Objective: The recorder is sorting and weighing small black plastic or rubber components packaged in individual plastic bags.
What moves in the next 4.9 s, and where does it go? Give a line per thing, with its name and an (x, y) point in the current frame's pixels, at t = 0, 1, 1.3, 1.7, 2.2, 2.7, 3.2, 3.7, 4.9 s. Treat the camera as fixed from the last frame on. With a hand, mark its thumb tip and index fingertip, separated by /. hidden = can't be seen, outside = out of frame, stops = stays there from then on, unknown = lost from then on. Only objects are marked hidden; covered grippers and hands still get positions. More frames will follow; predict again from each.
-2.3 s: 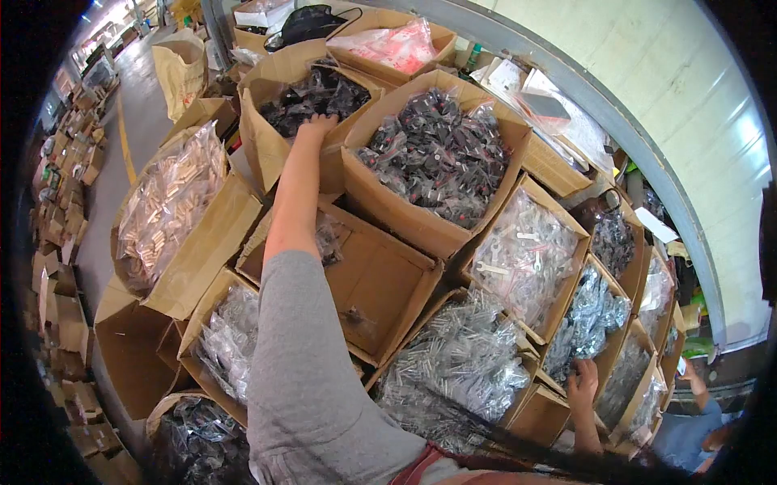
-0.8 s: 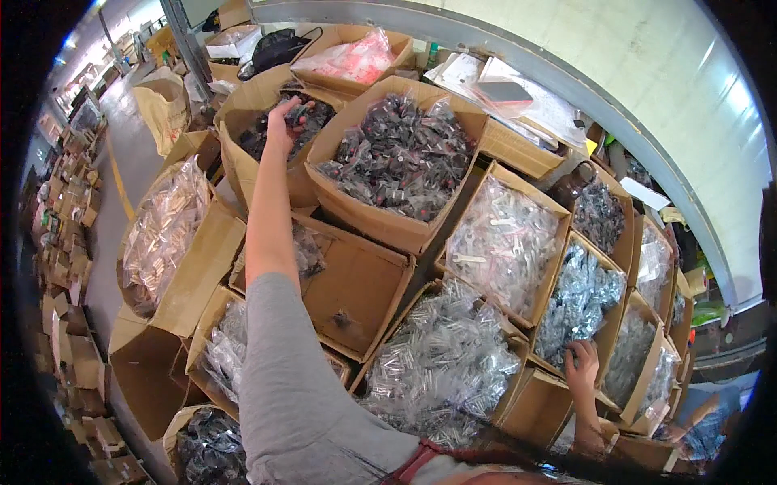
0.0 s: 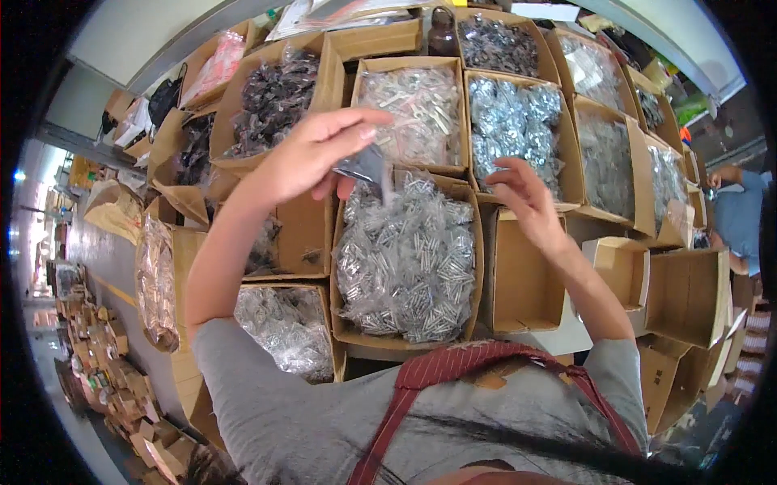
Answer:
bag of flat black plates: (364, 167) (582, 218) (604, 247) (645, 276) (659, 329) (661, 332) (657, 333) (649, 328) (632, 308)
small bag of black parts with red mark: hidden hidden (289, 92) (559, 214) (640, 305) (634, 302) (627, 302) (620, 296) hidden
left hand: (377, 133)/(391, 124) (254, 112)/(249, 109) (283, 79)/(297, 80) (588, 230)/(590, 218) (659, 316)/(661, 313) (656, 336)/(660, 318) (653, 335)/(657, 322) (646, 326)/(649, 316) (618, 305)/(626, 291)
right hand: (502, 188)/(498, 165) (595, 235)/(595, 215) (619, 259)/(615, 237) (651, 291)/(649, 276) (659, 336)/(663, 326) (663, 341)/(667, 328) (673, 331)/(665, 323) (664, 324)/(660, 315) (647, 317)/(643, 300)

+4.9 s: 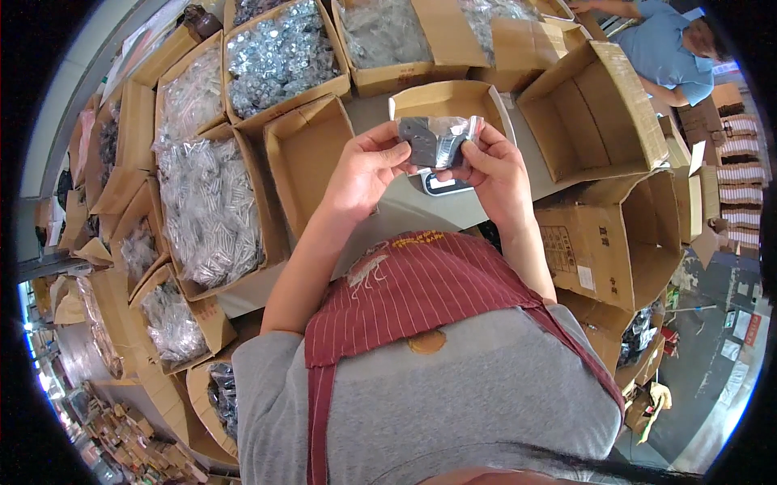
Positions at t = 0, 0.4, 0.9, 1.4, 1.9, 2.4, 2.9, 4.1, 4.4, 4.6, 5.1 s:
bag of flat black plates: (437, 141) (443, 147) (443, 155) (445, 161) (444, 159) (491, 129) (502, 122) (435, 119) stops
bag of bluish silver nuts: hidden hidden hidden hidden hidden hidden hidden hidden hidden (243, 61) (452, 138)
left hand: (405, 146)/(416, 126) (407, 148)/(421, 126) (414, 156)/(428, 135) (414, 161)/(425, 142) (416, 163)/(424, 139) (371, 145)/(382, 127) (207, 155)/(210, 138) (182, 68)/(187, 63) (244, 63)/(240, 59) (252, 52)/(253, 52) (460, 119)/(454, 119)
right hand: (469, 143)/(454, 125) (468, 163)/(459, 135) (475, 157)/(462, 141) (465, 164)/(459, 152) (455, 170)/(458, 153) (504, 128)/(503, 120) (507, 122)/(507, 106) (523, 176)/(522, 170) (525, 179)/(527, 172) (526, 177)/(525, 171) (527, 169)/(529, 163)

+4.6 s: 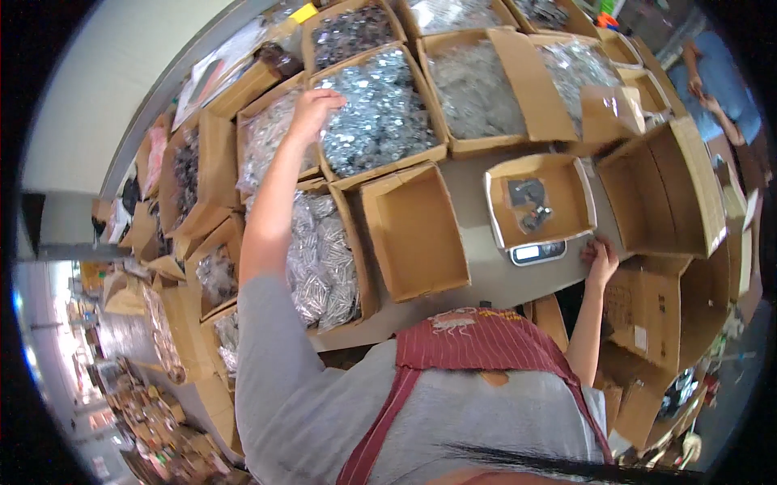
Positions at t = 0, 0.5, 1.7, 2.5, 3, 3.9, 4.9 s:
bag of bluish silver nuts: (334, 112) (539, 212) (547, 210) stops
small clear bag of screws: hidden hidden hidden (524, 82) (554, 185) stops
left hand: (342, 103)/(343, 102) (549, 198)/(543, 195) (546, 117)/(545, 124) (551, 69)/(552, 74) (466, 118)/(456, 119) (407, 152)/(386, 130) (401, 153)/(390, 129)
right hand: (599, 242)/(598, 235) (601, 234)/(603, 228) (593, 236)/(591, 231) (590, 233)/(588, 228) (608, 220)/(603, 211) (544, 38)/(556, 37) outside

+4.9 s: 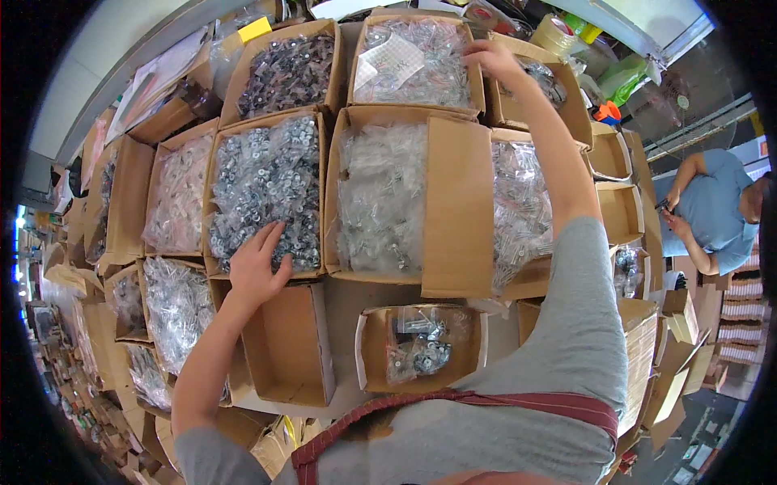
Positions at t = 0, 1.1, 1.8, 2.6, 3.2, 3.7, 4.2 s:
bag of gray metal brackets: hidden (526, 83) (510, 69) (482, 198) (423, 334) stops
small bag of dark fasteners: hidden hidden hidden hidden (263, 88) (270, 102) (365, 351)
left hand: (285, 258)/(279, 226) (287, 253)/(282, 231) (283, 260)/(283, 228) (287, 240)/(281, 224) (280, 104)/(273, 96) (264, 97)/(273, 96) (355, 335)/(380, 309)
right hand: (468, 59)/(465, 54) (517, 72)/(514, 74) (502, 81)/(503, 80) (501, 180)/(495, 165) (443, 369)/(456, 345) (472, 446)/(477, 435) (462, 399)/(465, 385)

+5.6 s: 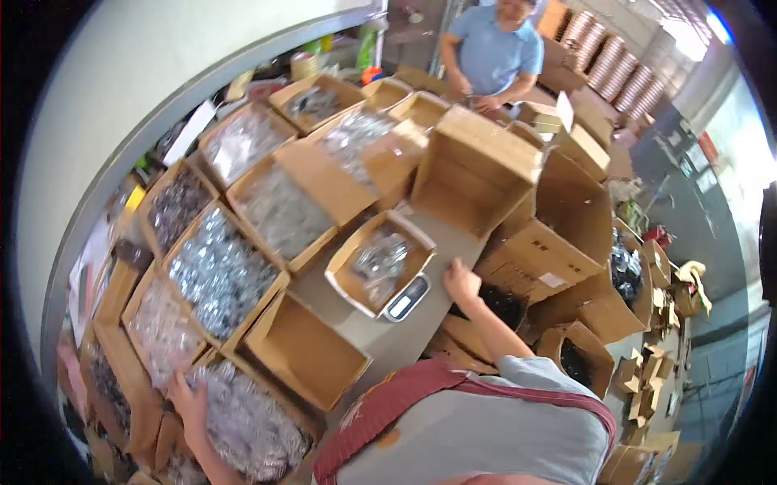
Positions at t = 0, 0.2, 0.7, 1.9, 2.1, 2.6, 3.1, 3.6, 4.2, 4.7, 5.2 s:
bag of silver pins: hidden hidden (207, 388) (371, 262) (371, 263) (381, 266) (381, 266) (381, 266) (381, 266) hidden hidden
small clear bag with black pieces: hidden hidden hidden hidden hidden hidden (178, 456) (187, 451) (165, 460) outside hidden
left hand: (195, 378)/(179, 361) (227, 394)/(196, 375) (225, 401)/(214, 398) (367, 266)/(369, 258) (362, 259)/(347, 255) (207, 431)/(203, 421) (191, 461)/(188, 468) (192, 453)/(174, 457) (159, 466)/(156, 463) outside outside
right hand: (452, 270)/(456, 266) (452, 266)/(457, 261) (451, 267)/(454, 259) (453, 251)/(455, 247) (450, 252)/(451, 247) (460, 243)/(463, 236) (459, 238)/(463, 231) (466, 245)/(470, 240) (465, 242)/(470, 238) (469, 238)/(476, 233) (463, 240)/(469, 235)

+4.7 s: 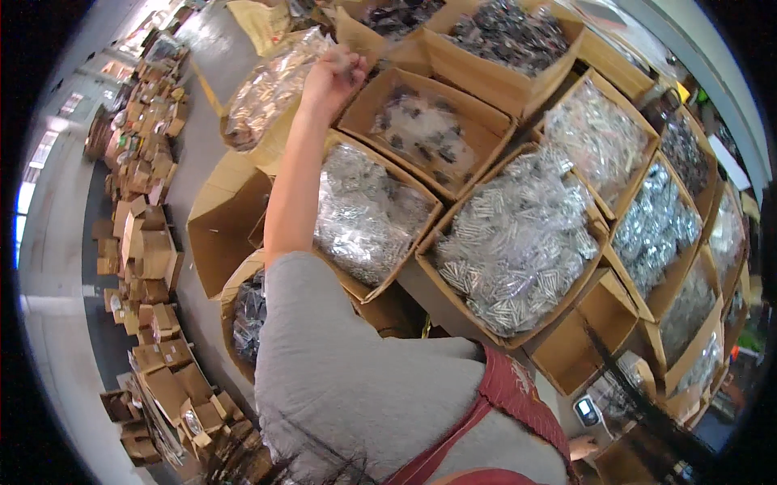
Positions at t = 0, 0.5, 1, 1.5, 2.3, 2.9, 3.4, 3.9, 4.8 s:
small clear bag with black pieces: (344, 63) hidden hidden hidden (573, 188) hidden hidden hidden hidden
bag of copper-colored dowels: hidden (262, 95) (237, 103) (305, 177) (537, 180) (618, 373) (616, 388) stops
left hand: (336, 53)/(339, 51) (280, 82)/(276, 87) (241, 81)/(245, 84) (300, 159)/(301, 154) (568, 156)/(571, 184) (641, 370)/(633, 359) (641, 372)/(646, 362) (488, 339)/(495, 340) (505, 346)/(517, 348)
right hand: (596, 435)/(596, 439) (598, 431)/(599, 436) (596, 432)/(599, 436) (603, 430)/(602, 434) (600, 427)/(603, 427) (594, 422)/(597, 424) (593, 421)/(598, 422) (588, 415)/(596, 414) (593, 416)/(600, 414)

